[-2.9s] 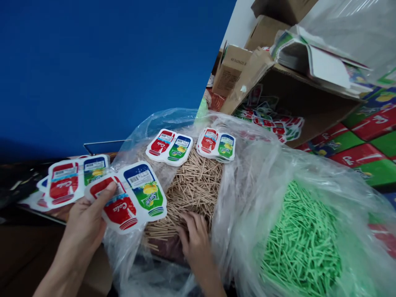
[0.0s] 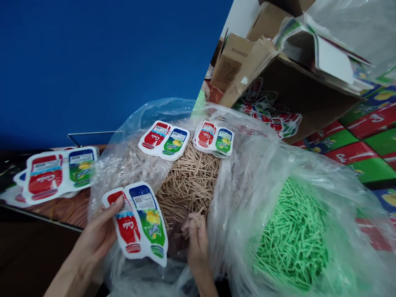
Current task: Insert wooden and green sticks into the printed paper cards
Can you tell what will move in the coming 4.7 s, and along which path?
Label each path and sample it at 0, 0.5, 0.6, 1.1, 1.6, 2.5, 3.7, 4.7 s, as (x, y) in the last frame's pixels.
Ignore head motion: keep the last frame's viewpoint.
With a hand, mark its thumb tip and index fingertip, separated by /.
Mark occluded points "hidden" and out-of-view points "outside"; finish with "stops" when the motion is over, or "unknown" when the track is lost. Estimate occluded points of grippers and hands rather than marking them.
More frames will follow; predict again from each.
Cola and Sprite printed card: (137, 221) (129, 215) (130, 215) (147, 224) (153, 228) (164, 228) (178, 245) (187, 267)
bunch of wooden sticks: (193, 223) (173, 234) (176, 232) (193, 219) (198, 212) (210, 227) (220, 230) (206, 220)
left hand: (131, 202)/(121, 187) (123, 200)/(120, 187) (123, 201)/(120, 187) (141, 207)/(138, 196) (150, 209)/(148, 202) (167, 213)/(159, 212) (181, 225)/(171, 233) (192, 254)/(193, 251)
right hand: (194, 221)/(186, 221) (170, 238)/(165, 234) (173, 235)/(166, 230) (194, 213)/(185, 214) (201, 216)/(194, 204) (205, 229)/(199, 219) (219, 232)/(208, 222) (205, 209)/(196, 212)

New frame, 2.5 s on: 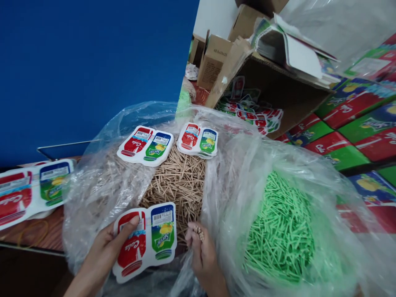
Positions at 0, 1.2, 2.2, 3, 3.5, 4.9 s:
Cola and Sprite printed card: (147, 240) (162, 257) (174, 279) (183, 279) (168, 277) (177, 244)
bunch of wooden sticks: (198, 233) (206, 235) (190, 227) (185, 230) (189, 238) hidden
left hand: (150, 224)/(142, 224) (166, 234)/(156, 245) (180, 263)/(180, 260) (180, 280)/(173, 275) (177, 249)/(184, 250) (160, 224)/(175, 221)
right hand: (193, 235)/(187, 225) (204, 237)/(194, 228) (187, 215)/(180, 219) (180, 214)/(175, 222) (180, 236)/(168, 236) (200, 242)/(195, 235)

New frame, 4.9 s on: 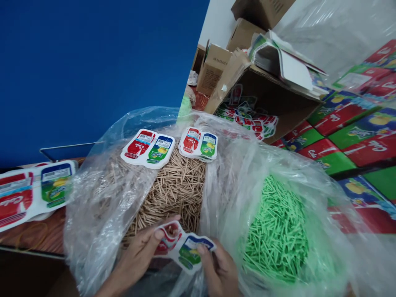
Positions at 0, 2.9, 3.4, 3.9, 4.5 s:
Cola and Sprite printed card: (181, 245) hidden hidden outside outside
bunch of green sticks: hidden hidden (272, 235) (279, 246) (273, 247)
right hand: (202, 242)/(197, 237) (267, 249)/(258, 230) (277, 233)/(269, 229) (291, 233)/(282, 232) (276, 244)/(261, 235)

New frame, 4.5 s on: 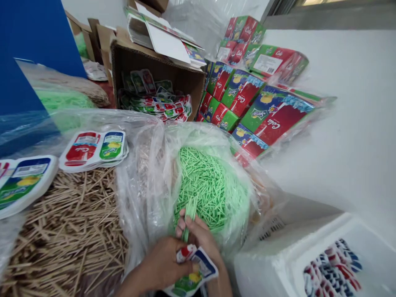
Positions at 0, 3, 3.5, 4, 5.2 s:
Cola and Sprite printed card: (192, 271) hidden hidden hidden (128, 266)
bunch of green sticks: (189, 219) (199, 226) (199, 227) (194, 230) (150, 240)
right hand: (188, 216)/(182, 213) (195, 225)/(188, 219) (194, 226)/(188, 221) (190, 230)/(182, 224) (147, 235)/(139, 239)

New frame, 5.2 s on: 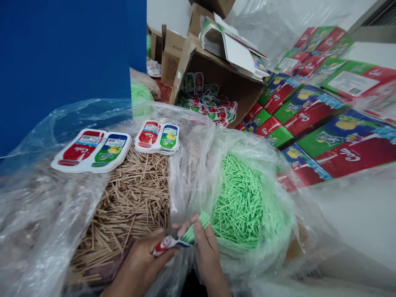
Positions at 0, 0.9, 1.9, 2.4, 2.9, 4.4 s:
Cola and Sprite printed card: (175, 242) (129, 250) (127, 187) (150, 134) (149, 137) (157, 136)
Cola and Sprite printed card: (93, 150) (93, 150) (93, 150) (93, 150) (93, 150) (48, 172)
left hand: (175, 246)/(176, 249) (141, 263)/(138, 247) (112, 183)/(122, 174) (147, 116)/(151, 119) (147, 115)/(148, 117) (22, 142)/(33, 160)
right hand: (196, 222)/(186, 223) (151, 244)/(140, 236) (137, 179)/(139, 177) (156, 119)/(157, 124) (157, 129)/(157, 129) (140, 208)/(141, 187)

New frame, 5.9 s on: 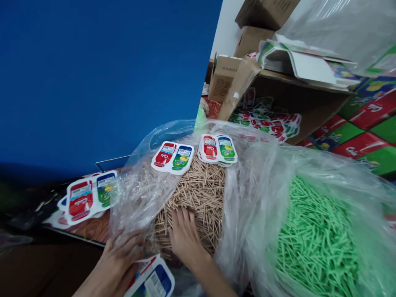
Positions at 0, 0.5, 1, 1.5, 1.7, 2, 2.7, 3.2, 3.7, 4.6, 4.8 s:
Cola and Sprite printed card: (150, 279) (152, 279) (162, 280) (182, 286) (168, 274) (175, 281) (179, 268) (217, 262) (197, 244) (174, 236) (171, 225)
bunch of wooden sticks: hidden hidden hidden hidden hidden hidden (201, 215) (201, 212) (202, 210) (218, 231) (221, 232)
left hand: (136, 258)/(148, 257) (138, 259)/(152, 258) (144, 262)/(158, 260) (165, 272)/(174, 269) (158, 260)/(163, 262) (166, 265)/(169, 272) (171, 246)/(179, 253) (213, 230)/(220, 231) (185, 217)/(197, 218) (169, 224)/(167, 226) (173, 219)/(168, 218)
right hand: (170, 228)/(171, 209) (171, 218)/(166, 213) (201, 237)/(192, 225) (197, 263)/(186, 245) (212, 249)/(196, 235) (199, 234)/(190, 226) (203, 220)/(198, 229) unknown

